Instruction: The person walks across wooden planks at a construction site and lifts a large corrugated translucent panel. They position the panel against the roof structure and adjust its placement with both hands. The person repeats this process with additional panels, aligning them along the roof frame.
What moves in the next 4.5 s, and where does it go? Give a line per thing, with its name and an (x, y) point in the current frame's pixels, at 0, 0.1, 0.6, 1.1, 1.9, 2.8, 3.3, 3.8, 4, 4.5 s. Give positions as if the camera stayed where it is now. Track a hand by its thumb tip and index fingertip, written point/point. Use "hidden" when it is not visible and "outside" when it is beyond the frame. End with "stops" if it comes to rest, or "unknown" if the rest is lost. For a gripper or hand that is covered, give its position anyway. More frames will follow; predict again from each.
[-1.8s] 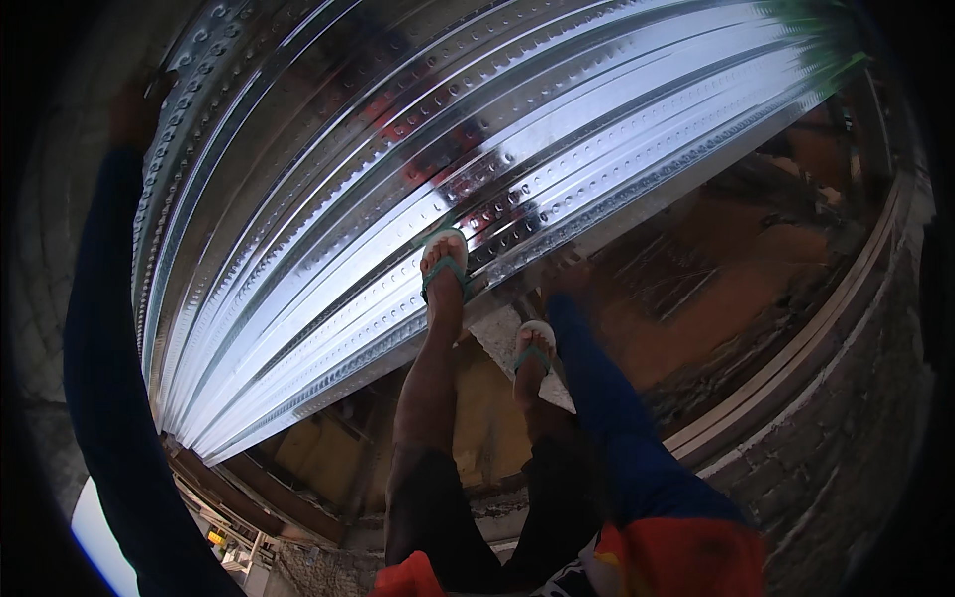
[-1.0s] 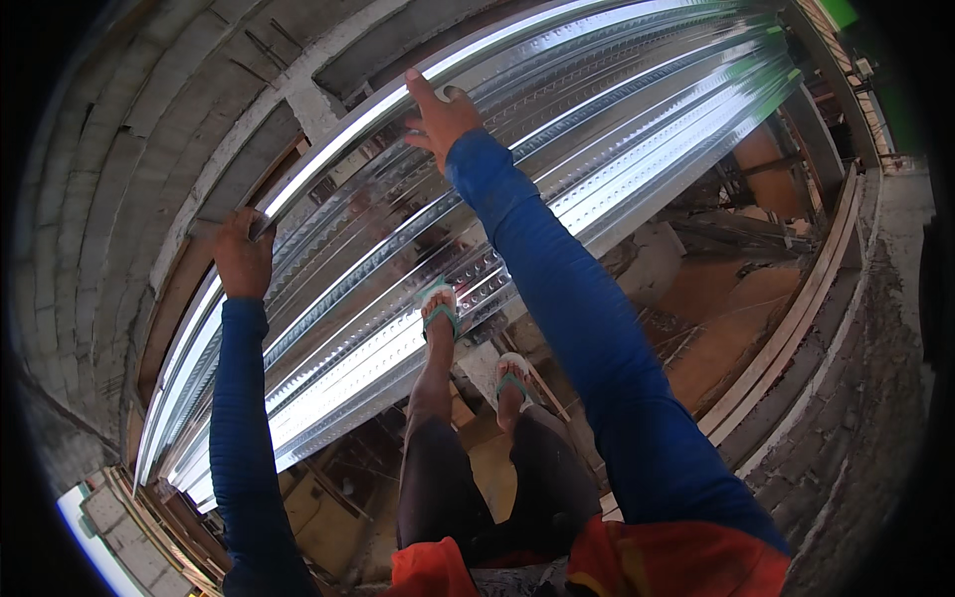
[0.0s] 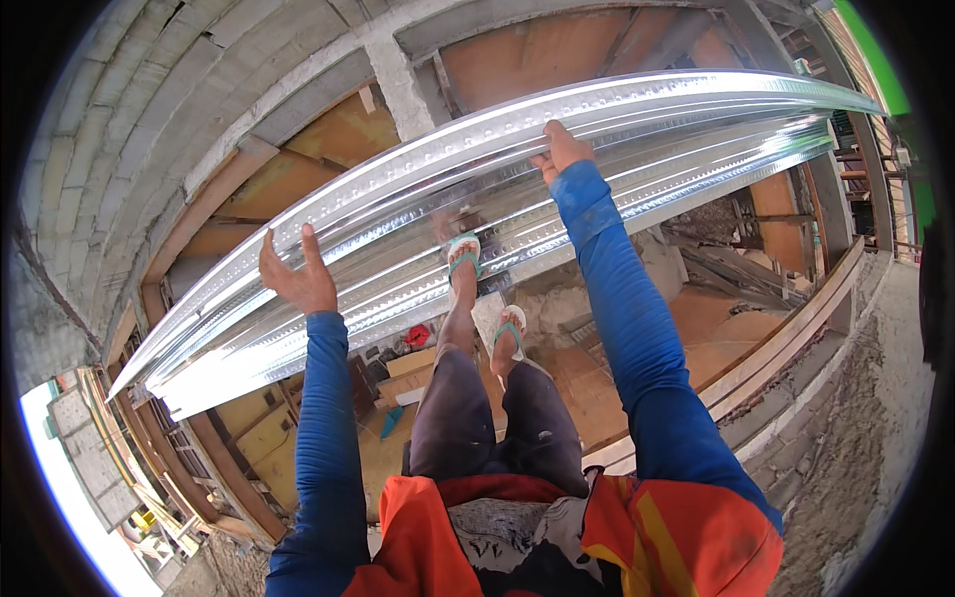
corrugated silver metal panel: (445, 201) (447, 209) (428, 208) (423, 250) (427, 298) (443, 354) (464, 362) (494, 360) (464, 397) (491, 437)
left hand: (311, 240)/(280, 252) (268, 267)/(263, 292) (276, 287)/(269, 284) (286, 337)/(288, 338) (283, 383)/(282, 384) (280, 438)/(281, 437) (285, 452)/(284, 448) (291, 454)/(276, 445) (291, 460)/(283, 454) (303, 482)/(302, 474)
right hand: (548, 130)/(549, 138) (550, 133)/(550, 140) (560, 134)/(559, 141) (601, 176)/(595, 178) (631, 246)/(627, 240) (671, 314)/(670, 299) (683, 336)/(680, 317) (685, 361)/(681, 348) (684, 371)/(677, 360) (688, 400)/(685, 383)

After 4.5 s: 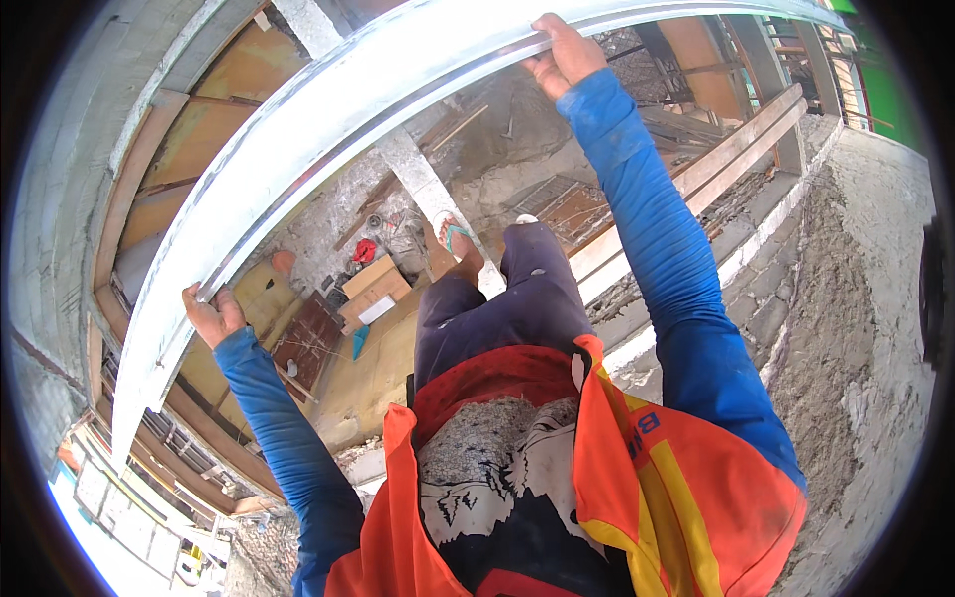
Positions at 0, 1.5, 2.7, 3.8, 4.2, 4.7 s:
corrugated silver metal panel: (336, 101) (439, 260) (439, 257) (497, 201) (487, 163) (438, 121)
left hand: (196, 287)/(197, 282) (372, 430)/(376, 430) (462, 409)/(456, 409) (422, 412)/(424, 414) (390, 374)/(393, 376) (364, 279)/(365, 282)
right hand: (540, 25)/(536, 21) (662, 248)/(663, 255) (637, 280)/(632, 281) (643, 271)/(636, 271) (626, 238)/(619, 239) (594, 168)/(591, 169)

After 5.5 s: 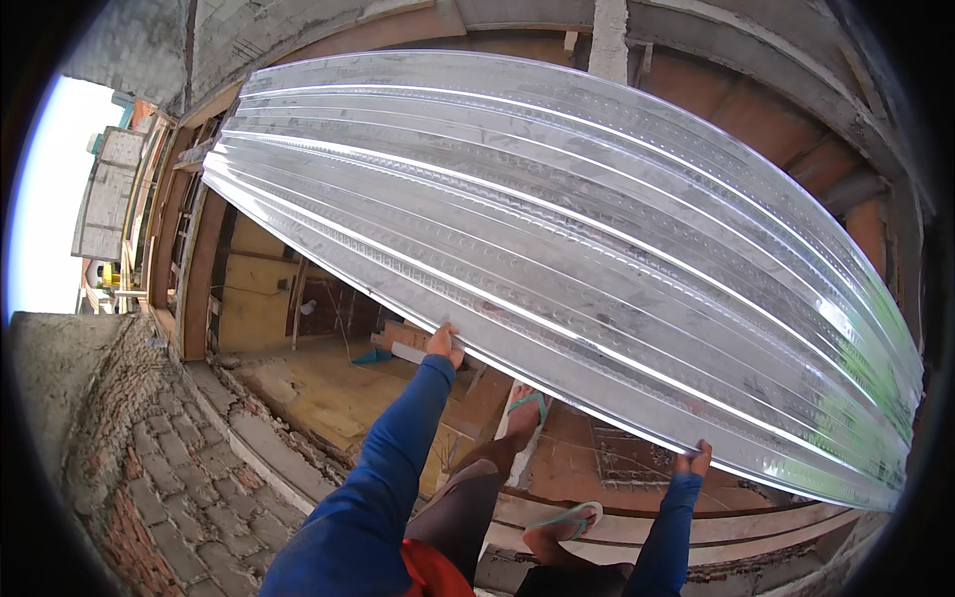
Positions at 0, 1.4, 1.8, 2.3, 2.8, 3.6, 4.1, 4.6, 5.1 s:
corrugated silver metal panel: (575, 216) (669, 268) (676, 259) (603, 235) (575, 220) (585, 221) (636, 238) (706, 212) (706, 212)
left hand: (450, 324)/(447, 327) (440, 317)/(448, 318) (453, 296)/(455, 294) (488, 313)/(482, 301) (497, 310)/(491, 298) (493, 298)/(493, 297) (479, 296)/(481, 291) (465, 289)/(462, 289) (445, 378)/(438, 365)
right hand: (706, 439)/(702, 439) (704, 443)/(700, 434) (726, 412)/(713, 415) (720, 401)/(714, 402) (725, 396)/(717, 399) (721, 398)/(715, 399) (712, 387)/(700, 387) (701, 400)/(695, 408) outside

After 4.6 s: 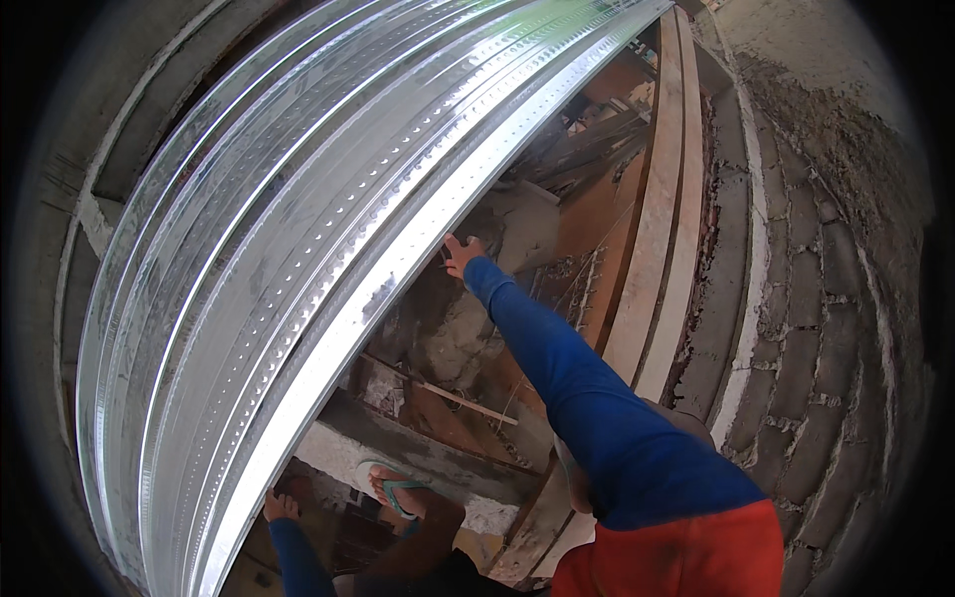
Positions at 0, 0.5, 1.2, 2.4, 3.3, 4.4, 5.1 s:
left hand: (268, 489)/(274, 487) (315, 574)/(305, 572) (562, 361)/(471, 309) outside (723, 6)/(713, 8) outside (668, 10)/(669, 22)
right hand: (449, 234)/(468, 239) (729, 394)/(744, 380) (881, 403)/(886, 396) unknown

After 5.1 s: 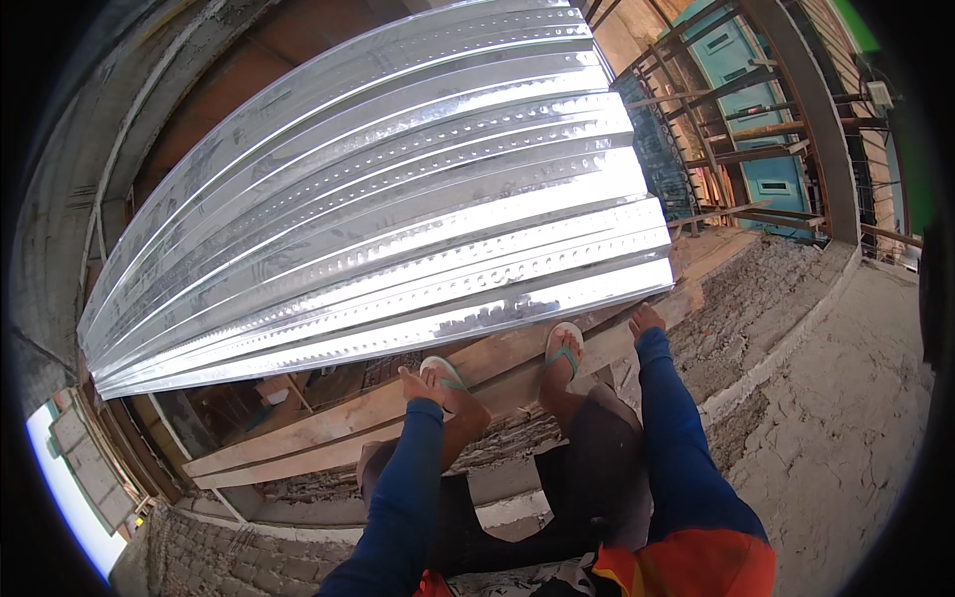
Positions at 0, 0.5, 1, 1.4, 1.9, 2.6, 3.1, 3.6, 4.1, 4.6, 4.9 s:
corrugated silver metal panel: (336, 209) (351, 225) (360, 198) (338, 171) (331, 172) (318, 166) (318, 166) (318, 166) (397, 98) (377, 66) (365, 39)
left hand: (399, 367)/(418, 369) (402, 347)/(425, 346) (396, 294)/(400, 304) (382, 244)/(374, 249) (366, 236)/(369, 235) (353, 417)/(357, 414) (357, 402)/(363, 397) (431, 262)/(447, 273) (462, 192)/(473, 202) (458, 168)/(457, 173) (422, 114)/(422, 120)
right hand: (645, 302)/(640, 304) (633, 300)/(643, 284) (661, 233)/(655, 236) (626, 165)/(623, 167) (610, 156)/(609, 156) (680, 273)/(669, 271) (704, 262)/(701, 258) (629, 176)/(624, 178) (617, 160)/(611, 164) (625, 108)/(616, 119) (602, 45)/(593, 57)

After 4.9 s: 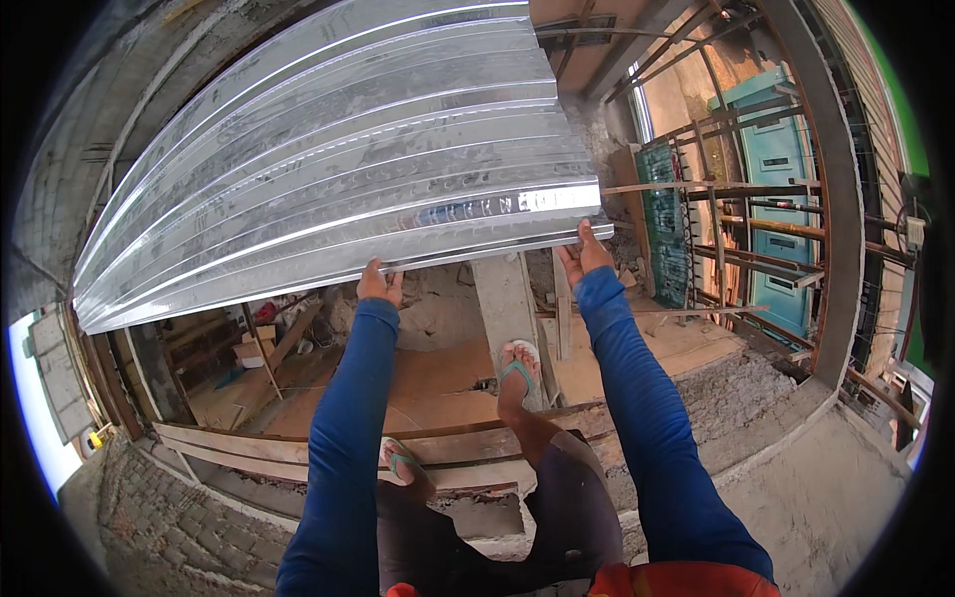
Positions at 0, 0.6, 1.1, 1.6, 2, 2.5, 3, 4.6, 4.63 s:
corrugated silver metal panel: (321, 172) (298, 131) (305, 80) (305, 78) (297, 61) (287, 41) (298, 33) (284, 52) (286, 50)
left hand: (376, 258)/(379, 258) (369, 249)/(372, 249) (366, 175)/(371, 178) (369, 166)/(375, 171) (361, 140)/(367, 146) (343, 96)/(349, 101) (352, 89)/(354, 93) (354, 91)/(362, 94) (356, 89)/(364, 93)
right hand: (589, 225)/(579, 227) (592, 203)/(580, 209) (577, 117)/(570, 126) (571, 106)/(565, 116) (558, 76)/(554, 88) (515, 34)/(515, 44) (500, 29)/(498, 39) (507, 39)/(512, 47) (510, 38)/(514, 47)

